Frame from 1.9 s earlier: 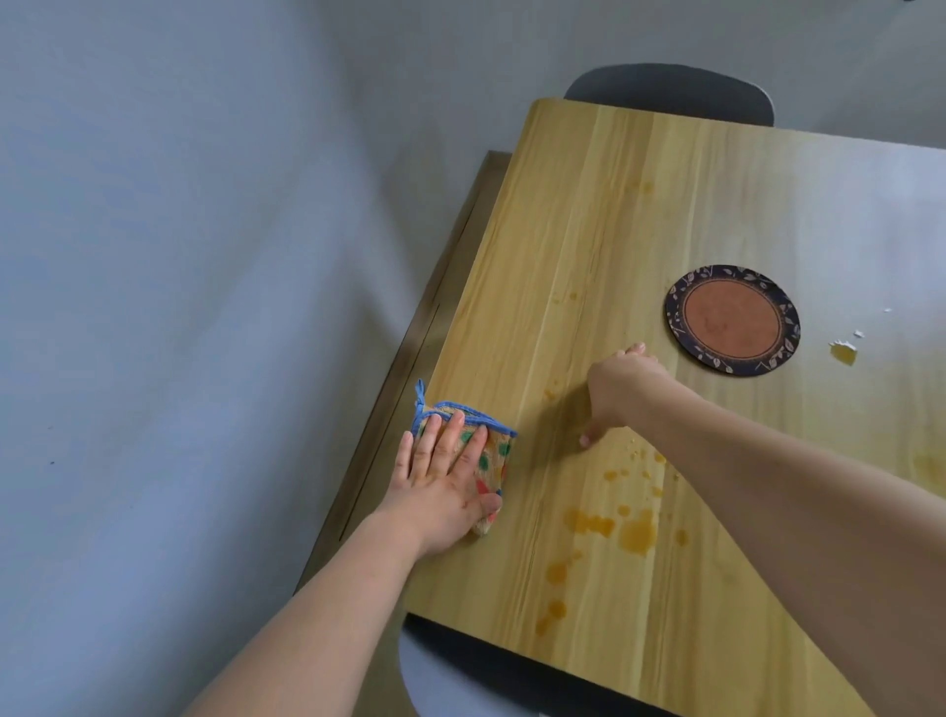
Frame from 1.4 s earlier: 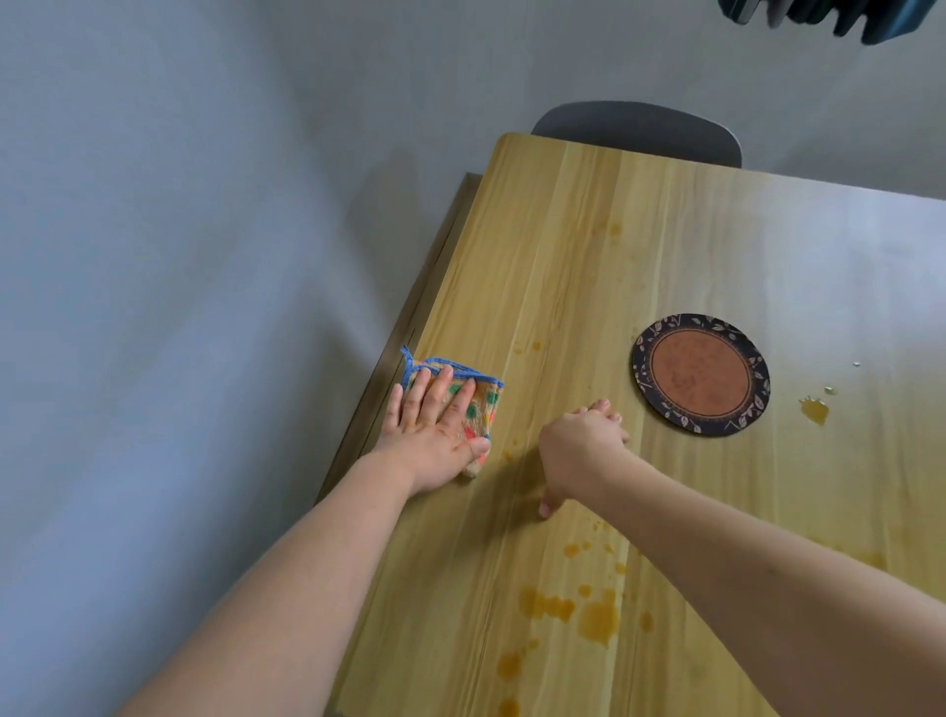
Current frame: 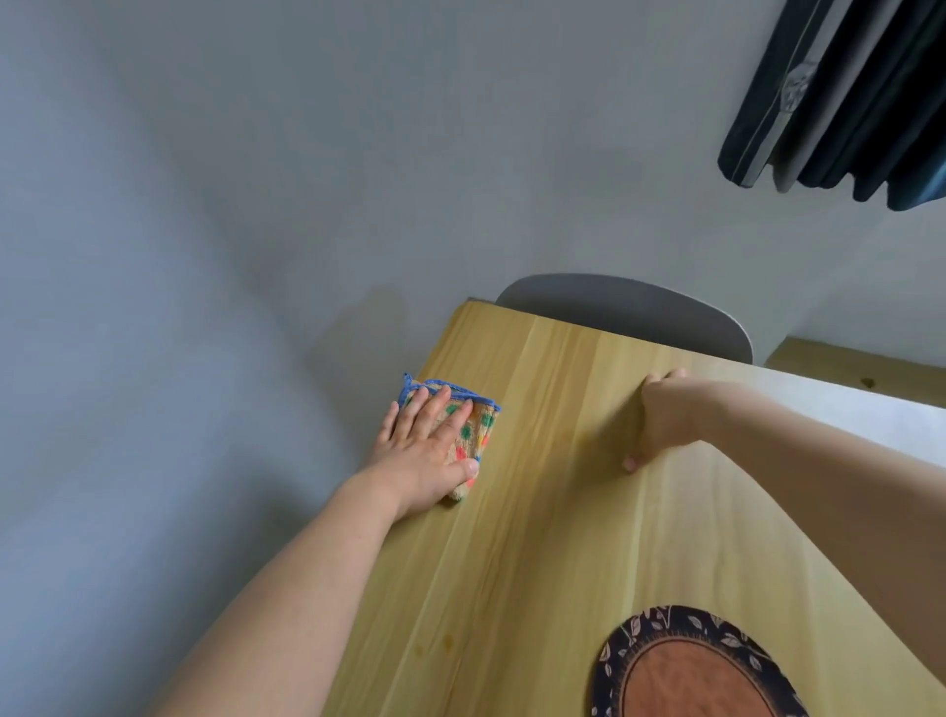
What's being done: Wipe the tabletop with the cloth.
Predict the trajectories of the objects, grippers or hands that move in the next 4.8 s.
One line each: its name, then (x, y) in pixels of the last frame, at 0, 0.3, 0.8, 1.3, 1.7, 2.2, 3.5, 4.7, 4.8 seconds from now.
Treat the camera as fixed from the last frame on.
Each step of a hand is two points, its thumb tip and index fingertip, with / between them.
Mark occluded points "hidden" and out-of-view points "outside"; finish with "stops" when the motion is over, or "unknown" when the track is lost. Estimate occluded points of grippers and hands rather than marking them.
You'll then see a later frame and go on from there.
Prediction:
polka-dot cloth with blue trim: (440, 436) (470, 380) (496, 332) (562, 346) (562, 344) (556, 348) (516, 454) (458, 599) (454, 594)
left hand: (471, 457)/(466, 394) (499, 396)/(493, 343) (522, 345)/(515, 303) (597, 358)/(585, 313) (601, 336)/(591, 308) (593, 343)/(592, 305) (557, 444)/(556, 391) (507, 596)/(506, 515) (503, 592)/(502, 512)
right hand: (614, 470)/(657, 380) (617, 465)/(649, 403) (620, 461)/(645, 400) (619, 465)/(652, 382) (619, 464)/(650, 372) (622, 462)/(652, 367) (621, 506)/(665, 422) (595, 546)/(640, 459) (601, 552)/(627, 469)

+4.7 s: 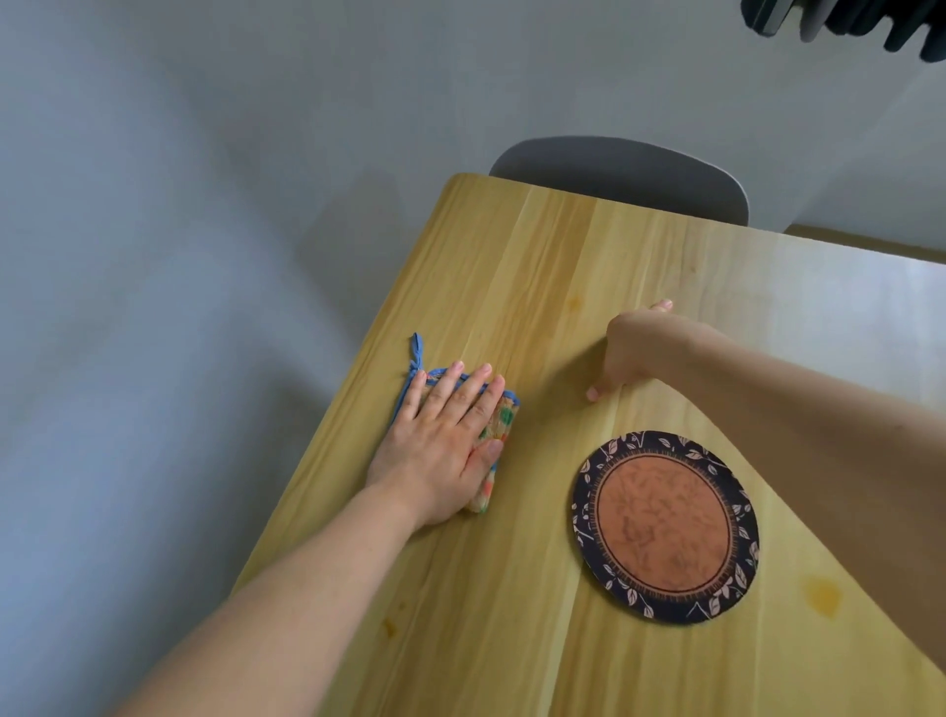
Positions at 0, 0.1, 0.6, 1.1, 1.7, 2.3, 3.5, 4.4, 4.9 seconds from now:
polka-dot cloth with blue trim: (451, 438) (448, 434) (450, 434) (433, 480) (365, 632) outside outside outside outside
left hand: (493, 432)/(492, 369) (490, 430)/(489, 367) (490, 430)/(490, 370) (476, 478)/(474, 413) (413, 636)/(411, 550) outside outside outside outside/(514, 673)
right hand: (574, 395)/(620, 323) (579, 398)/(606, 329) (520, 565)/(555, 422) (522, 559)/(549, 425) (476, 618)/(506, 505) (475, 693)/(526, 586) (508, 684)/(512, 585) (568, 488)/(602, 492) (604, 427)/(640, 429)

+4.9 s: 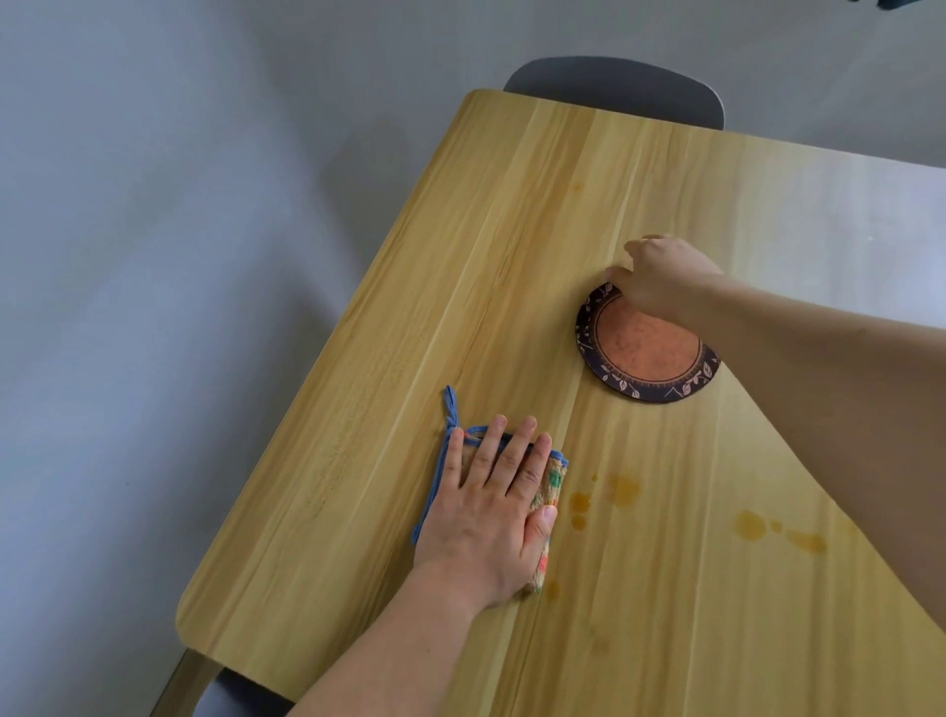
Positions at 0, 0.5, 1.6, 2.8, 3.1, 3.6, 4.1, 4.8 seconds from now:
polka-dot cloth with blue trim: (491, 509) (514, 434) (526, 402) (526, 402) (526, 402) (528, 392) (544, 320) (562, 227)
round brown mat with black leaf-patterned rim: (649, 340) (651, 334) (663, 324) (362, 476) (347, 477) (347, 477) (347, 477) hidden
left hand: (545, 504)/(535, 438) (567, 429)/(556, 369) (595, 299)/(598, 281) (288, 447)/(262, 430) (482, 381)/(464, 334) (577, 383)/(568, 344) (595, 306)/(589, 256) (608, 212)/(607, 170)
right hand: (607, 262)/(635, 272) (644, 237)/(660, 238) (727, 291)/(707, 295) (455, 377)/(442, 390) (590, 283)/(581, 285) (652, 253)/(670, 225) (685, 203)/(705, 177) (684, 204)/(707, 172)

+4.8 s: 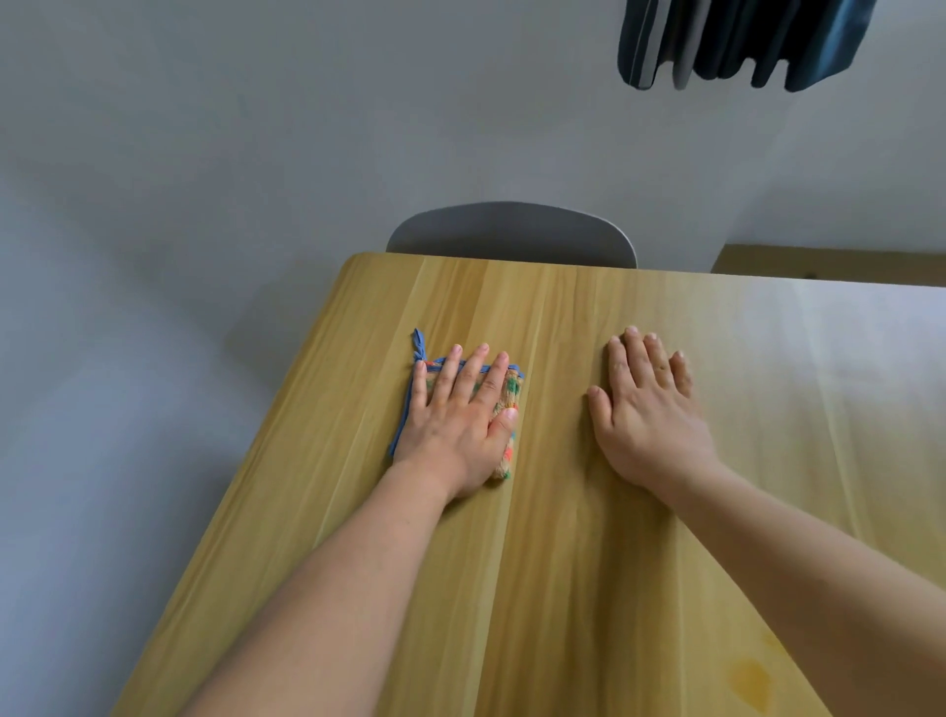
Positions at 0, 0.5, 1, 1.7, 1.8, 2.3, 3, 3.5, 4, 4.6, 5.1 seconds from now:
polka-dot cloth with blue trim: (458, 418) (481, 325) (488, 298) (512, 301) (548, 306) (595, 307) (589, 344) (575, 454) (572, 450) (572, 453) (553, 669)
left hand: (506, 402)/(500, 347) (526, 309)/(520, 266) (530, 287)/(525, 248) (557, 284)/(547, 244) (596, 291)/(588, 248) (642, 289)/(632, 251) (641, 329)/(629, 278) (635, 438)/(614, 369) (630, 435)/(613, 366) (629, 444)/(612, 375) (620, 665)/(592, 552)
right hand: (597, 384)/(621, 332) (599, 378)/(621, 326) (599, 374)/(617, 327) (725, 348)/(733, 303) (723, 350)/(732, 304) (723, 350)/(730, 305) (723, 351)/(732, 306) (723, 351)/(731, 308) (728, 361)/(740, 323) (688, 447)/(698, 397) (684, 447)/(694, 397)

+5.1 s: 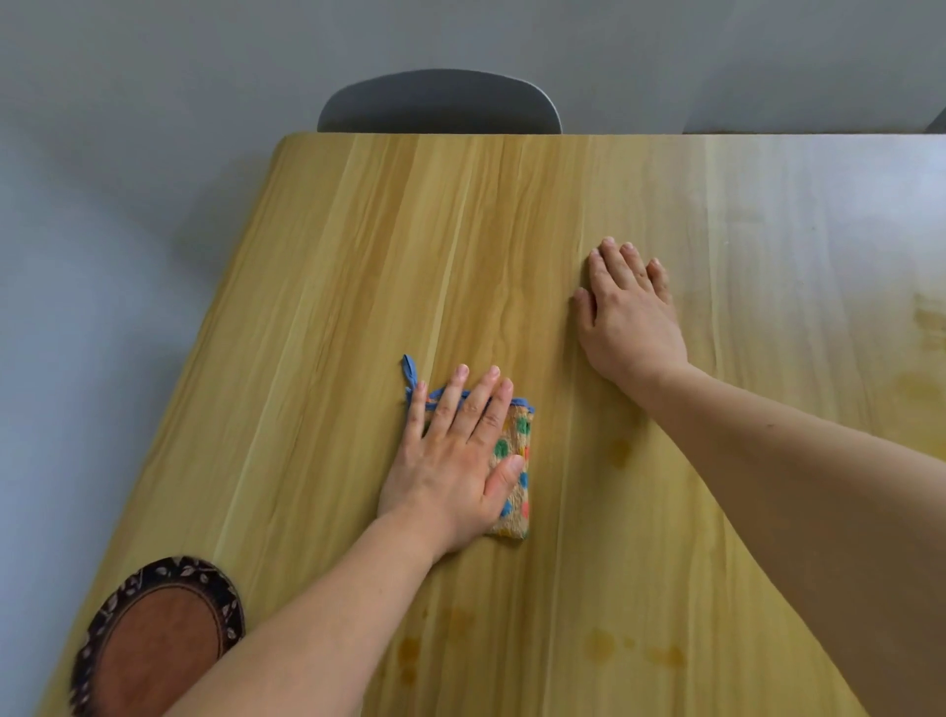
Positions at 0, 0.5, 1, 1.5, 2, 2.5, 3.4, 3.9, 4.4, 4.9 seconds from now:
polka-dot cloth with blue trim: (469, 466) (466, 462) (468, 465) (428, 654) outside outside outside (488, 578) (508, 460) (517, 365)
left hand: (515, 450)/(498, 375) (515, 449)/(499, 372) (518, 456)/(503, 382) (482, 648)/(471, 542) outside/(440, 668) outside outside/(515, 680) (552, 566)/(538, 475) (559, 445)/(547, 366) (567, 345)/(553, 278)
right hand: (584, 290)/(599, 250) (605, 463)/(633, 410) (633, 527)/(645, 494) (613, 562)/(656, 540) (565, 700)/(613, 645) outside/(604, 702) (635, 640)/(636, 572) (654, 421)/(650, 380) (631, 347)/(648, 292) (649, 258)/(657, 227)

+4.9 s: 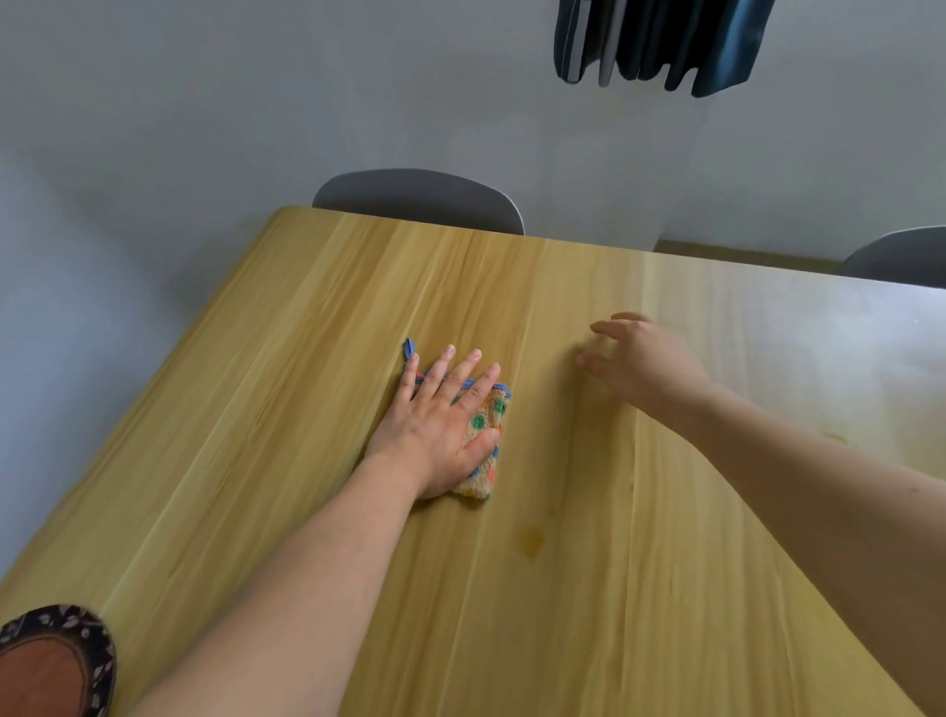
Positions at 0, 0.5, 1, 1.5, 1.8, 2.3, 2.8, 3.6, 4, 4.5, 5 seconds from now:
polka-dot cloth with blue trim: (448, 436) (469, 344) (486, 294) (498, 271) (537, 274) (576, 274) (569, 306) (533, 441) (502, 581) (497, 577) (496, 608)
left hand: (496, 423)/(492, 359) (511, 332)/(510, 278) (524, 284)/(524, 237) (534, 262)/(531, 221) (577, 264)/(571, 220) (617, 263)/(610, 222) (609, 297)/(604, 251) (582, 436)/(573, 372) (560, 575)/(543, 485) (556, 579)/(540, 482) (555, 609)/(541, 515)
right hand: (578, 351)/(592, 325) (617, 301)/(622, 287) (620, 306)/(625, 292) (619, 308)/(626, 292) (646, 303)/(654, 291) (653, 305)/(661, 291) (655, 301)/(653, 301) (626, 429)/(647, 384) (629, 427)/(649, 384) outside/(680, 570) outside/(669, 609)

